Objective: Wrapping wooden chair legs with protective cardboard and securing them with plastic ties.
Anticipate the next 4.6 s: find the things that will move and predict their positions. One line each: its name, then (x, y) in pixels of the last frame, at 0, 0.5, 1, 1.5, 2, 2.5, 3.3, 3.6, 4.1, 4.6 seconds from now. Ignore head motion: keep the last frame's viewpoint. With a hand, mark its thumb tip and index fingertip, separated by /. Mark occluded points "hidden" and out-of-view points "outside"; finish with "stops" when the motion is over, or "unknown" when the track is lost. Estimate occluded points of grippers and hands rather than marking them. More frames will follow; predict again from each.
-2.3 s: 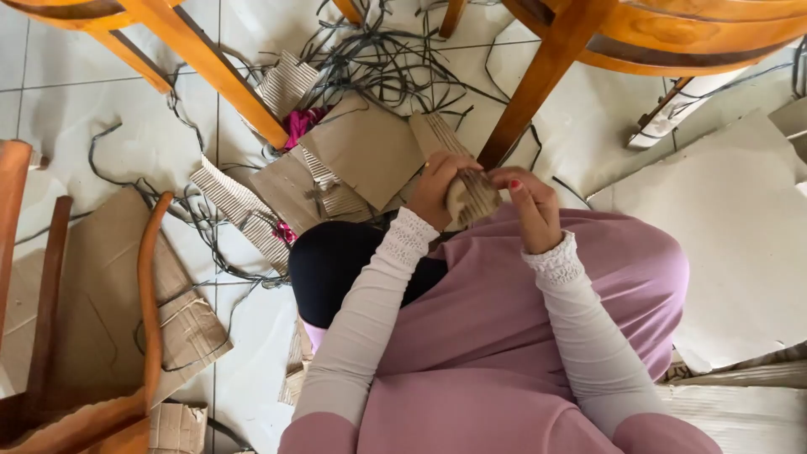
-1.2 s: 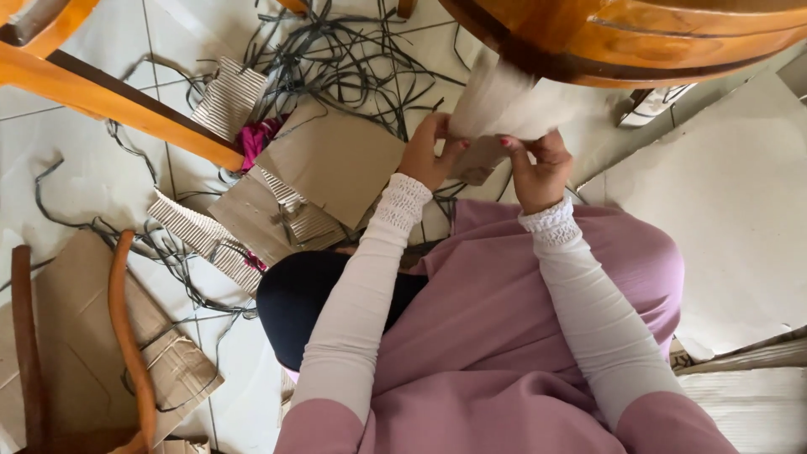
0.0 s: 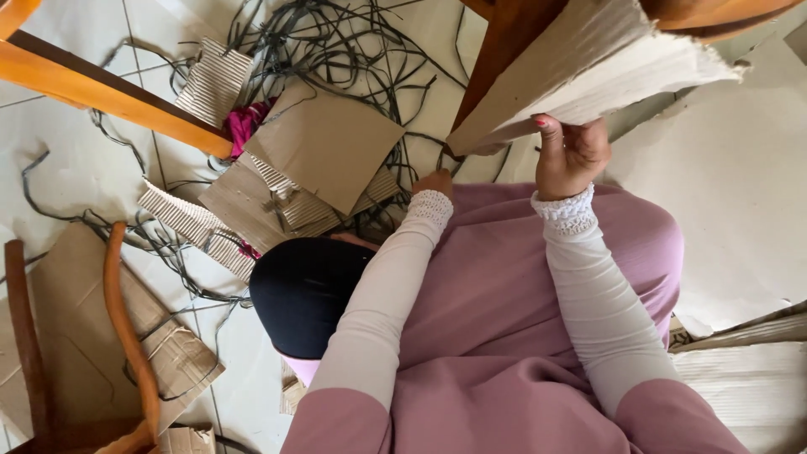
long folded cardboard wrap: (583, 73) (523, 82) (606, 77) (499, 67) (495, 71) (505, 66) (497, 63) (489, 95) stops
square brown cardboard piece: (328, 143) (328, 143) (328, 143) (328, 143) (328, 143) (328, 143) (328, 143) (328, 143) (328, 143) (339, 128)
torn corrugated cardboard scrap: (293, 199) (293, 199) (293, 199) (293, 199) (293, 199) (293, 199) (293, 199) (293, 199) (293, 199) (314, 208)
left hand: (448, 190)/(442, 187) (404, 210)/(399, 214) (441, 190)/(426, 162) (440, 182)/(436, 180) (436, 200)/(434, 203) (408, 212)/(404, 214) (416, 213)/(409, 215) (395, 224)/(383, 206) (346, 200)/(331, 183) (324, 180)/(300, 155)
right hand: (544, 117)/(560, 109) (511, 117)/(520, 112) (571, 113)/(574, 109) (495, 100)/(520, 86) (502, 114)/(519, 93) (506, 103)/(527, 73) (511, 107)/(518, 94) (491, 131)/(519, 145) (338, 184)/(331, 172) (259, 196)/(240, 165)

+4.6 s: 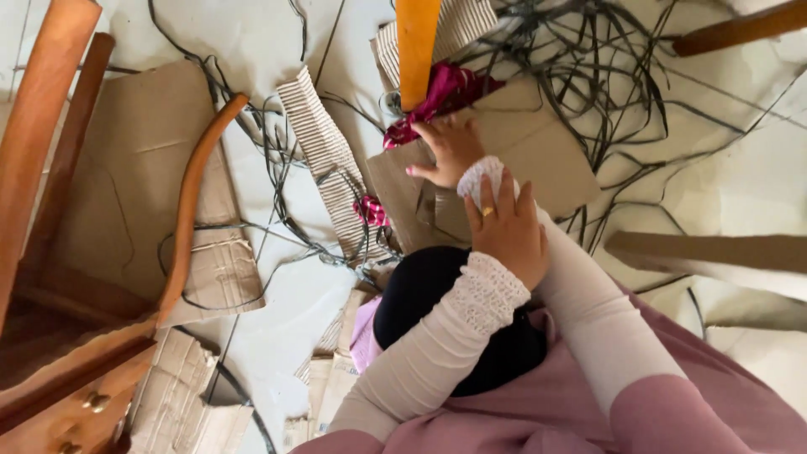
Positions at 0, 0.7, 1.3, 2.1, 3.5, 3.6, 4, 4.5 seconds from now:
pink striped cloth: (439, 101) (422, 143) (492, 118) (432, 168) (300, 151) stops
square brown cardboard piece: (530, 151) (578, 174) (578, 174) (578, 174) (578, 174) (578, 174) (578, 174) (564, 156)
torn corrugated cardboard scrap: (448, 208) hidden hidden hidden hidden hidden (505, 234) hidden
left hand: (540, 231)/(526, 185) (564, 232)/(549, 183) (538, 211)/(494, 135) (417, 233)/(349, 159) (396, 241)/(402, 223) (394, 239)/(401, 223) (618, 275)/(637, 265) (558, 232)/(563, 214)
right hand: (412, 170)/(412, 125) (449, 166)/(432, 133) (561, 120)/(569, 114) (425, 192)/(446, 154) (387, 192)/(377, 177) (413, 190)/(408, 170) (527, 232)/(539, 207) (531, 245)/(573, 210)

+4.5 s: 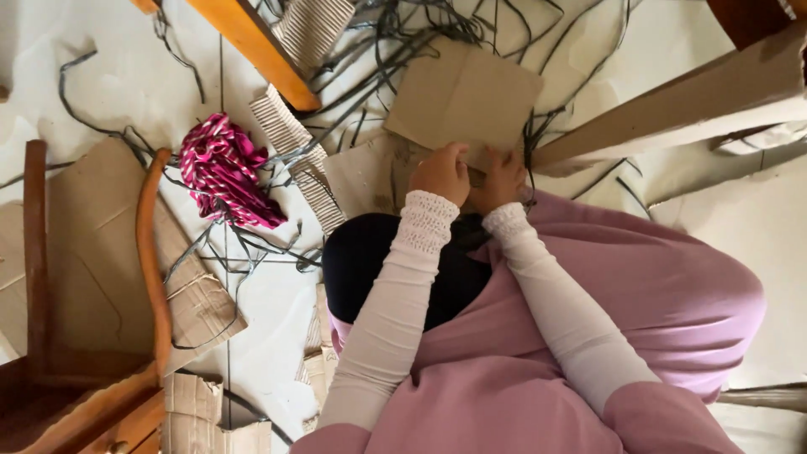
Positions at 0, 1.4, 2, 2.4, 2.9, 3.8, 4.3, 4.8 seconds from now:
square brown cardboard piece: (464, 101) (479, 72) (514, 47) stops
flat brown cardboard sheet: (368, 177) hidden (403, 122) (435, 101) stops
long corrugated cardboard strip: (300, 158) (300, 158) (300, 158) (305, 182) (296, 146) stops
left hand: (464, 166)/(467, 150) (398, 149)/(394, 119) (428, 191)/(420, 160) (403, 229)/(402, 203) (395, 224)/(401, 213) (392, 255)/(387, 247) (426, 243)/(432, 222) (443, 197)/(443, 175)
right hand: (466, 191)/(489, 146) (495, 105)/(492, 98) (389, 155)/(386, 132) (338, 226)/(322, 200) (398, 148)/(386, 126) (554, 204)/(543, 196) (517, 194)/(510, 185) (466, 165)/(463, 113)

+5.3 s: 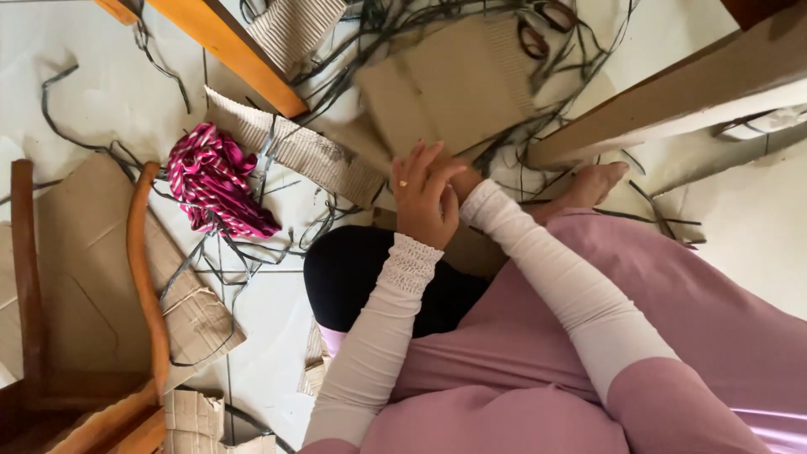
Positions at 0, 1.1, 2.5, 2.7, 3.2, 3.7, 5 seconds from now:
square brown cardboard piece: (448, 86) (398, 130) (381, 128) stops
flat brown cardboard sheet: (366, 136) (329, 194) stops
black-handled scissors: (540, 32) (540, 32) (521, 256) (569, 291) (678, 270) (653, 215) (571, 243)
black plastic tie string: hidden outside (485, 145) (513, 174) (553, 181) (523, 183) (553, 199)
left hand: (444, 182)/(462, 169) (471, 169)/(464, 141) (485, 188)/(481, 154) (499, 202)/(479, 151) (529, 170)/(497, 111) (544, 333)/(567, 334) (529, 207)/(520, 210)
right hand: (451, 168)/(431, 150) (480, 82)/(498, 45) (527, 206)/(525, 179) (598, 211)/(605, 198) (678, 199)/(680, 198) (680, 175)/(650, 178) (750, 202)/(733, 214)

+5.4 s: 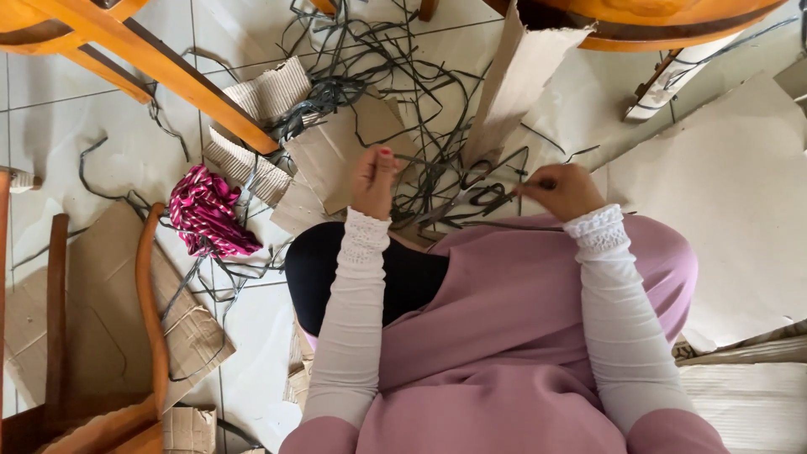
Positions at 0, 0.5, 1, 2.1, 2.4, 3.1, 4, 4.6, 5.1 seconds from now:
black-handled scissors: (472, 202) (472, 202) (472, 202) (472, 202) (472, 202) (472, 202) (473, 193) (479, 204) (492, 191)
black plastic tie string: (448, 177) (461, 176) (456, 170) (482, 176) (444, 174) (447, 169) (458, 174) (426, 165) (427, 154)
left hand: (384, 146)/(397, 162) (450, 189)/(459, 185) (435, 150)/(434, 142) (461, 165)/(476, 168) (401, 144)/(416, 141) (409, 141)/(428, 143) (456, 161)/(454, 166) (408, 147)/(412, 148) (415, 147)/(418, 140)
right hand: (517, 191)/(523, 189) (518, 174)/(547, 148) (471, 196)/(472, 192) (512, 163)/(501, 175) (488, 184)/(484, 193) (525, 166)/(516, 170) (486, 194)/(482, 183) (489, 218)/(493, 200) (517, 196)/(521, 189)

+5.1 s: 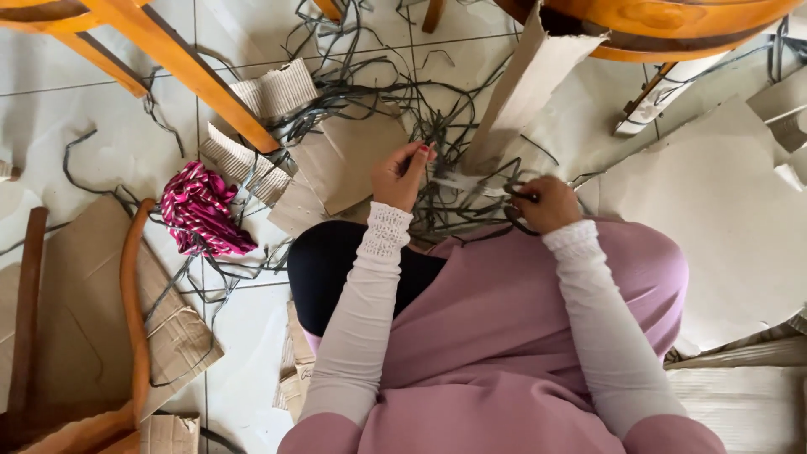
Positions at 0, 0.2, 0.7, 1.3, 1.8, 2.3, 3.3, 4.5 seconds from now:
black-handled scissors: (494, 194) (509, 193) (513, 235) (495, 246) (480, 206) (476, 198) (467, 201) hidden
black plastic tie string: (435, 154) (417, 148) (379, 139) (417, 136) (424, 142) (446, 161) (452, 168) (463, 183)
left hand: (425, 147)/(427, 140) (399, 139)/(396, 130) (352, 137)/(358, 134) (398, 136)/(395, 127) (414, 140)/(412, 135) (449, 156)/(442, 152) (440, 152)/(440, 150) (465, 192)/(468, 153)
right hand: (516, 201)/(519, 194) (529, 208)/(530, 209) (520, 259)/(540, 253) (489, 270)/(505, 263) (500, 246)/(503, 252) (484, 228)/(508, 240) (477, 185)/(471, 187) (461, 192)/(461, 198)

